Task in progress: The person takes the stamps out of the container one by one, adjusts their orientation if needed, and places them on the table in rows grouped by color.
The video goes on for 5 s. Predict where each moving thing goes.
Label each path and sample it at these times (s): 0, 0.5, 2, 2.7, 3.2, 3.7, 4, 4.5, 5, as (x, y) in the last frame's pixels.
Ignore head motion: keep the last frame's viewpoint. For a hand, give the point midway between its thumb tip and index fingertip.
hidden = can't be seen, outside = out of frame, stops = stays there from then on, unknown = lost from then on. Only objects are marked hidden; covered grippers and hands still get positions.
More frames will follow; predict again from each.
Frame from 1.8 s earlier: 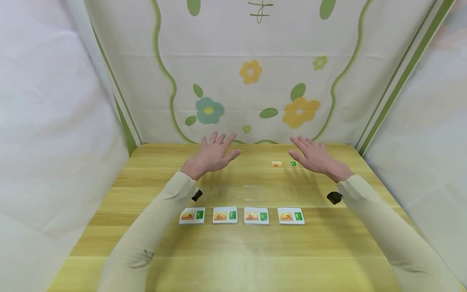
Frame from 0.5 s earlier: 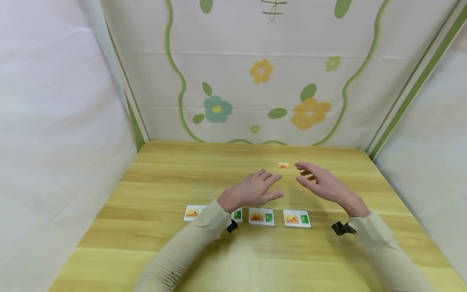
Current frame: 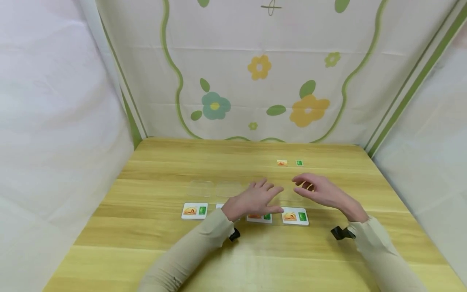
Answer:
orange stamp: (290, 216) (290, 216) (290, 216) (292, 215) (295, 208) (293, 195) (290, 189) (287, 184) (277, 175)
left hand: (284, 202) (285, 213) (284, 222) stops
right hand: (294, 187) (293, 202) (296, 216) (299, 215) (303, 210) (299, 195) (295, 189) (291, 184) (281, 174)

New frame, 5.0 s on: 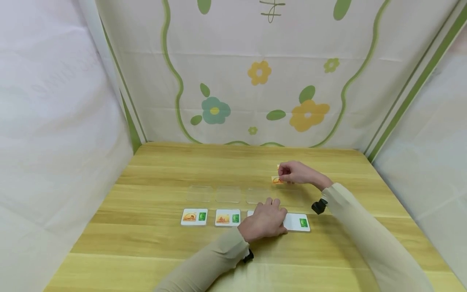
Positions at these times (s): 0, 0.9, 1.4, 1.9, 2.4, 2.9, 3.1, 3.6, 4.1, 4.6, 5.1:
orange stamp: (277, 180) (268, 170) stops
right hand: (281, 179) (271, 168) (271, 165) (273, 165) (273, 165) (275, 166) (275, 166) (274, 166) (276, 165) (278, 165) (281, 168)

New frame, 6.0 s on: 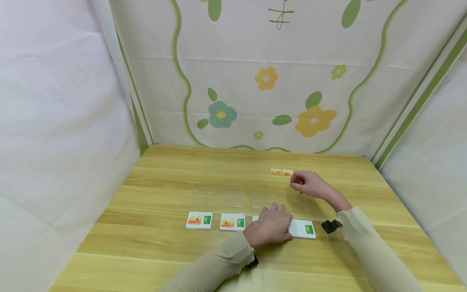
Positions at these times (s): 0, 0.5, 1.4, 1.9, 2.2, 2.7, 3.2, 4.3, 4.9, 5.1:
green stamp: (309, 230) (309, 230) (309, 230) (309, 230) (309, 230) (309, 230) (309, 228) (310, 221) (311, 213) (311, 207)
right hand: (292, 187) (294, 197) (304, 216) (308, 223) (309, 226) (310, 230) (311, 230) (313, 220) (314, 211) (314, 205)

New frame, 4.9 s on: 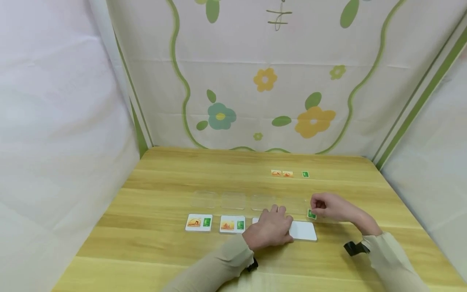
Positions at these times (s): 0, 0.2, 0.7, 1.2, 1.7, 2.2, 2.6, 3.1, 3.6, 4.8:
green stamp: (312, 214) (311, 208) (312, 196) (311, 185) (312, 180) (314, 177) stops
right hand: (315, 213) (315, 207) (315, 194) (313, 184) (315, 179) (316, 175) (315, 173) (313, 172) (314, 174) (314, 170)

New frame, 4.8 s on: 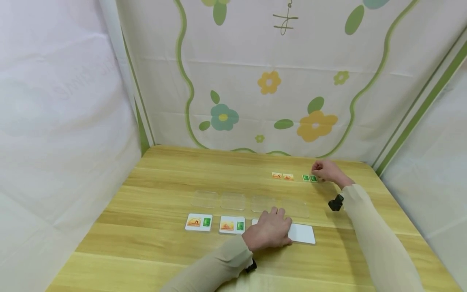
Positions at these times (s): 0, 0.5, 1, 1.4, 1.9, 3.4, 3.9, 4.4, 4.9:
left hand: (290, 238) (291, 239) (287, 234) (281, 226) (269, 220) (257, 227) (254, 232) stops
right hand: (314, 173) (311, 176) (310, 178) (305, 180) (295, 187) (263, 222) (262, 226) stops

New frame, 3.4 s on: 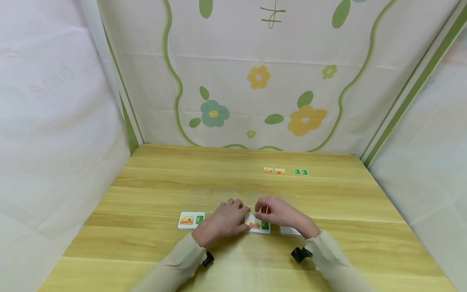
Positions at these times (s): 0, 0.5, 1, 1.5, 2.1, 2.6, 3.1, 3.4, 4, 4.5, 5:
orange stamp: (252, 224) (252, 224) (252, 224) (252, 224) (252, 225) (251, 224) (252, 224) (254, 220) (257, 212) (259, 203) (258, 192)
right hand: (256, 217) (254, 222) (255, 223) (255, 224) (255, 224) (256, 225) (256, 224) (258, 223) (260, 215) (262, 204) (261, 193)

